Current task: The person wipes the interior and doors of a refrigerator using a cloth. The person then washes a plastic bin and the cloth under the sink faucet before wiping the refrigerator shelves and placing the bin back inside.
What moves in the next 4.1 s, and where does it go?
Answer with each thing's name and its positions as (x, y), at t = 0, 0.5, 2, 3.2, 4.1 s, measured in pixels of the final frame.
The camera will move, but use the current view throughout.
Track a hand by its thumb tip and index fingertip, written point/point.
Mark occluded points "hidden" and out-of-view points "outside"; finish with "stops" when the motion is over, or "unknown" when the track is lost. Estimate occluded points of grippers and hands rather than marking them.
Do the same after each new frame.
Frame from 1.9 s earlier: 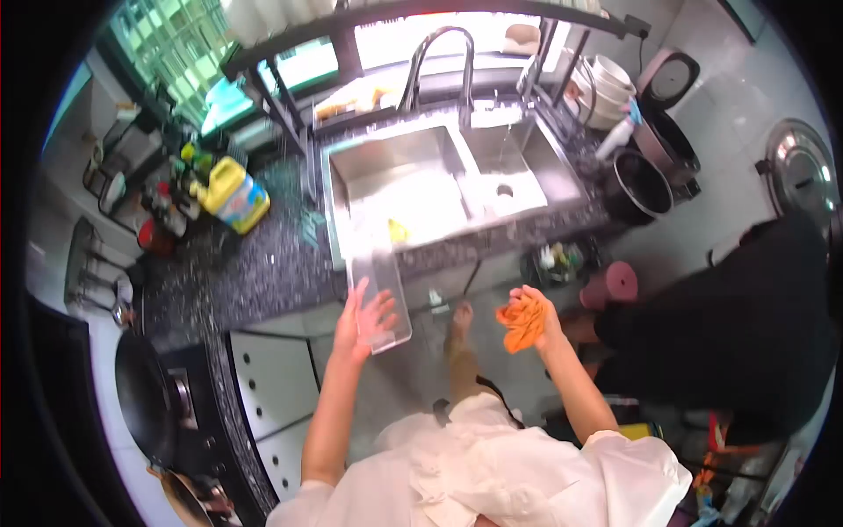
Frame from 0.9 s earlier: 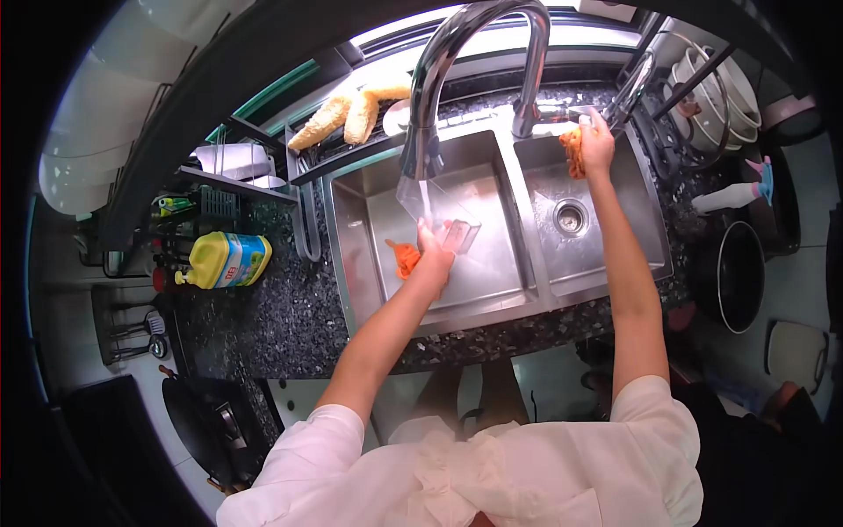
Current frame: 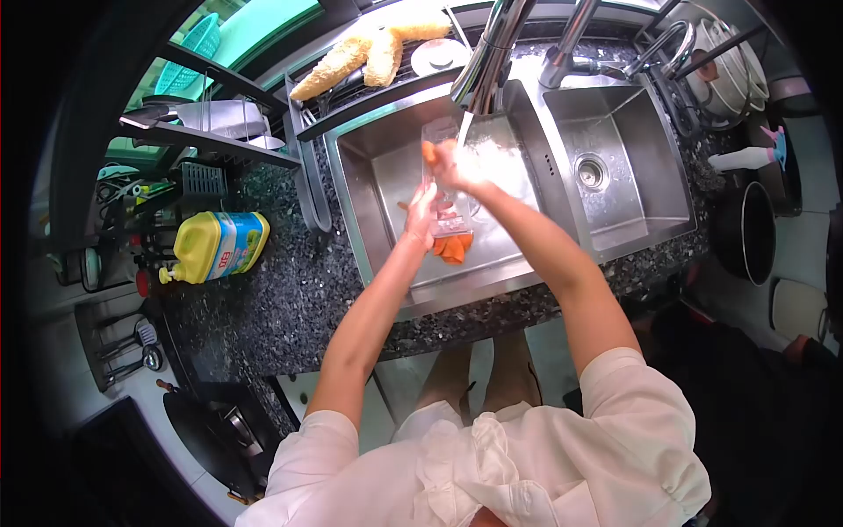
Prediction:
clear plastic bin: (445, 182) (397, 190) (446, 201) (440, 209) (436, 179)
orange cloth: (433, 155) (436, 233) (438, 163) (470, 159) (449, 180)
left hand: (430, 184)/(432, 178) (388, 201)/(382, 192) (436, 210)/(433, 206) (455, 204)/(464, 212) (450, 172)/(470, 167)
right hand: (432, 162)/(433, 154) (451, 238)/(439, 219) (435, 166)/(438, 160) (463, 169)/(462, 161) (444, 194)/(452, 183)

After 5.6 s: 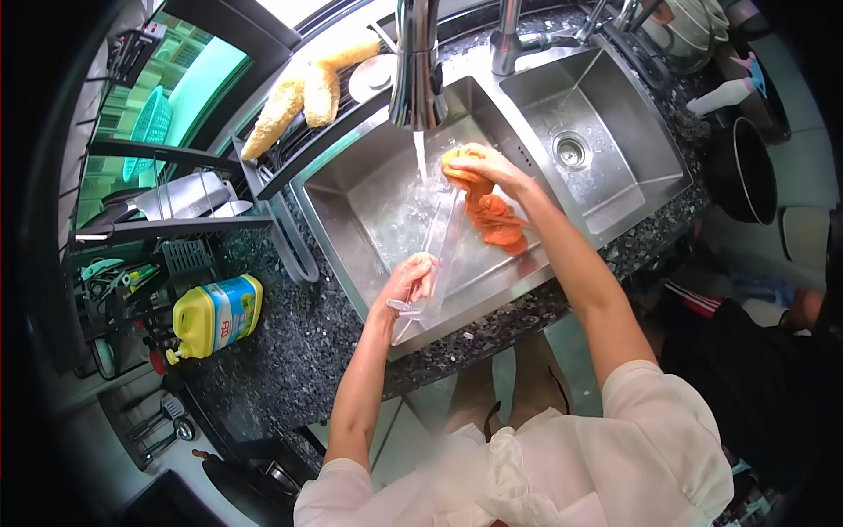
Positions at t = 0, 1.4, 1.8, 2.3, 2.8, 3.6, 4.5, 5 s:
clear plastic bin: (435, 250) (420, 217) (408, 251) (471, 233) stops
orange cloth: (464, 171) (472, 167) (414, 179) (453, 163) (442, 180) (435, 179) (397, 181) (397, 181)
orange cloth: (498, 221) (498, 221) (498, 221) (498, 221) (498, 221) (498, 221) (456, 192) (452, 172)
left hand: (430, 262)/(441, 263) (399, 213)/(390, 206) (388, 256)/(373, 254) (442, 186)/(425, 183) (411, 177)/(424, 180) (399, 197)/(398, 196) (430, 182)/(456, 180) (437, 178)/(444, 187)
right hand: (456, 162)/(454, 161) (472, 185)/(475, 167) (427, 169)/(421, 169) (469, 171)/(471, 171) (416, 201)/(421, 200) (455, 146)/(459, 142) (436, 197)/(443, 192) (465, 167)/(471, 159)

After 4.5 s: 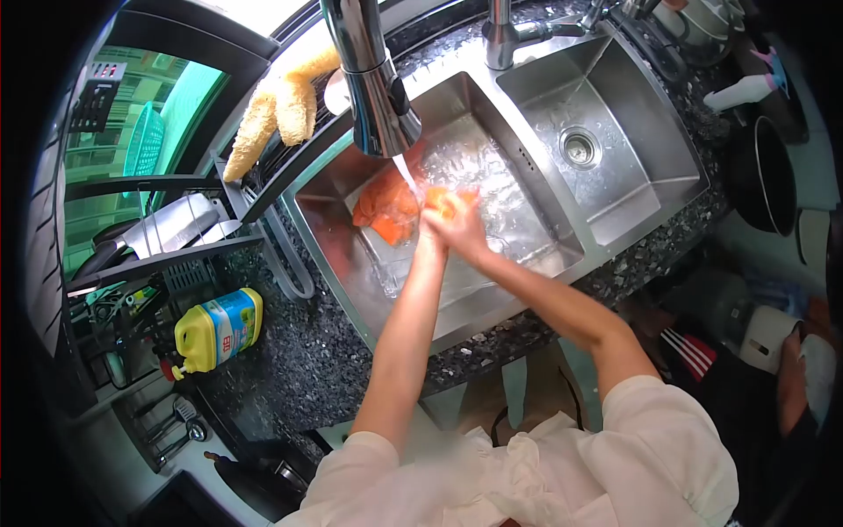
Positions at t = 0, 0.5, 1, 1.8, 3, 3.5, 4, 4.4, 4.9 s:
orange cloth: (389, 202) (389, 202) (389, 202) (399, 245) (409, 228) (410, 182) (423, 202) (430, 182) (422, 201)
orange cloth: (450, 202) (449, 177) (448, 158) (460, 181) (422, 207) (423, 165) (430, 168) (435, 170) (429, 181)
left hand: (425, 189)/(454, 185) (434, 183)/(442, 191) (414, 184)/(415, 183) (420, 201)/(421, 200) (406, 200)/(438, 198) (396, 178)/(413, 157) (447, 210)/(437, 201) (436, 172)/(442, 173) (419, 178)/(446, 178)
right hand: (431, 206)/(439, 200) (465, 169)/(470, 160) (469, 108)/(462, 111) (423, 204)/(416, 193) (420, 189)/(420, 192) (414, 157)/(404, 160) (409, 188)/(409, 188) (478, 121)/(480, 111) (536, 46)/(561, 30)

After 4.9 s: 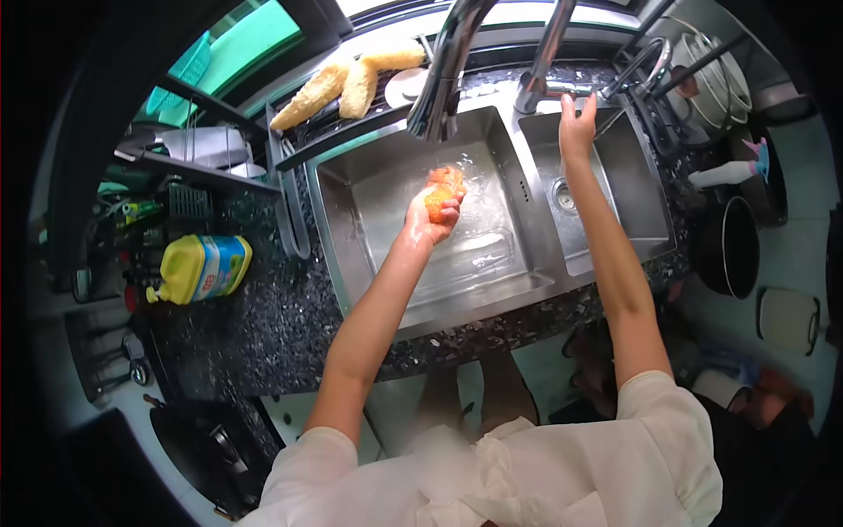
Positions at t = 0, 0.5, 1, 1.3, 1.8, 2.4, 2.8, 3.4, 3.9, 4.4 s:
clear plastic bin: (458, 267) (458, 267) (458, 267) (458, 267) (458, 267) (458, 267) (426, 278) (416, 282) (406, 315) (426, 329)
orange cloth: (443, 195) (440, 206) (425, 226) (428, 223) (447, 240) (513, 262) (535, 324) (529, 289) (422, 254) (421, 340)
left hand: (434, 182)/(457, 188) (430, 202)/(449, 193) (441, 224)/(439, 228) (447, 238)/(446, 239) (448, 254)/(440, 257) (410, 285)/(409, 271) (385, 288)/(387, 283) (357, 269)/(364, 266) (365, 314)/(390, 287) (398, 309)/(416, 283)
right hand: (561, 103)/(585, 95) (470, 173)/(442, 161) (402, 191)/(407, 204) (415, 202)/(417, 217) (456, 211)/(450, 226) (541, 226)/(529, 231) (557, 273)/(542, 284) (555, 266)/(535, 248) (427, 261)/(413, 245) (435, 362)/(420, 351)

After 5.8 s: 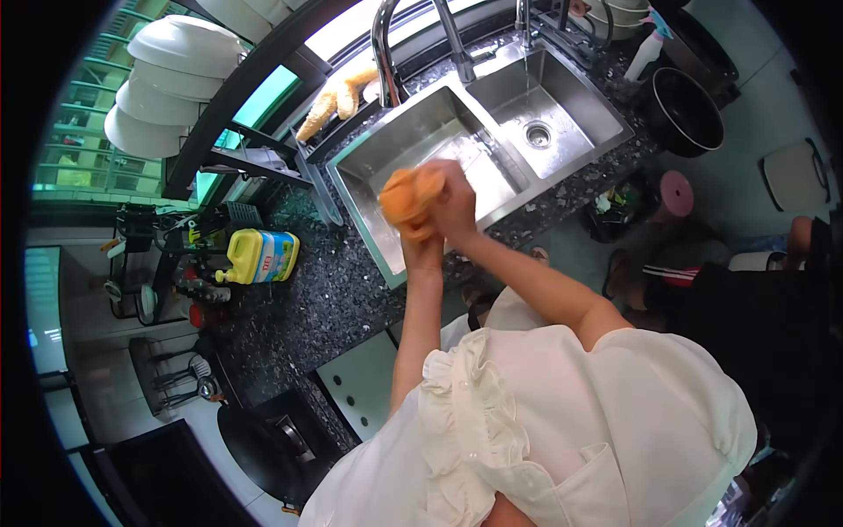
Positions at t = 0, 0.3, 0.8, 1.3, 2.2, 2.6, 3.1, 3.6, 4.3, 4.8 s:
clear plastic bin: (428, 198) (424, 172) (408, 168) (358, 185) (356, 154) (412, 189) (373, 209) (380, 189) (372, 193) (349, 213)
orange cloth: (410, 199) (495, 143) (479, 143) (427, 124) (399, 212) (412, 172) (389, 223) (377, 213) (397, 204) (483, 150)
left hand: (400, 212)/(410, 196) (384, 222)/(389, 212) (389, 236)/(384, 235) (347, 232)/(357, 207) (376, 219)/(392, 207) (393, 230)/(391, 215) (389, 200)/(358, 194) (385, 205)/(373, 186) (400, 207)/(370, 195) (332, 252)/(316, 250)
right hand: (421, 190)/(427, 174) (506, 132)/(499, 128) (493, 128)/(469, 124) (431, 100)/(424, 94) (396, 216)/(391, 204) (407, 163)/(403, 158) (398, 227)/(386, 221) (384, 193)/(385, 173) (381, 195)/(376, 192) (474, 133)/(455, 135)

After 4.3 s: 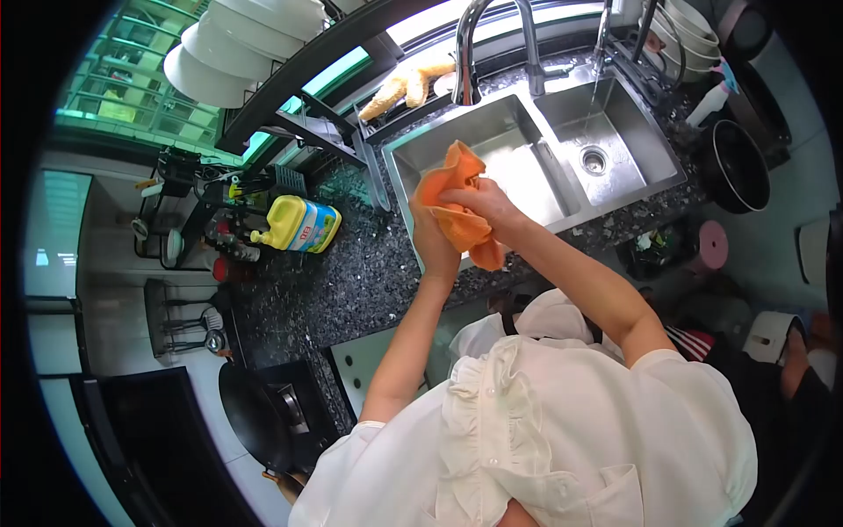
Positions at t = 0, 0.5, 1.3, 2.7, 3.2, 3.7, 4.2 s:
clear plastic bin: (448, 191) (417, 205) (432, 221) (431, 213) (405, 221) (432, 216) (389, 216)
orange cloth: (458, 204) (548, 168) (504, 178) (412, 225) (459, 179) (497, 192) (491, 210)
left hand: (459, 207)/(431, 189) (381, 237)/(363, 232) (397, 259)/(389, 252) (403, 234)/(387, 233) (370, 245)/(365, 244) (385, 229)/(384, 228) (411, 214)/(424, 202)
right hand: (445, 192)/(439, 187) (543, 150)/(523, 147) (501, 157)/(479, 170) (424, 235)/(411, 225) (470, 161)/(467, 150) (502, 185)/(499, 172) (479, 191)/(475, 185)

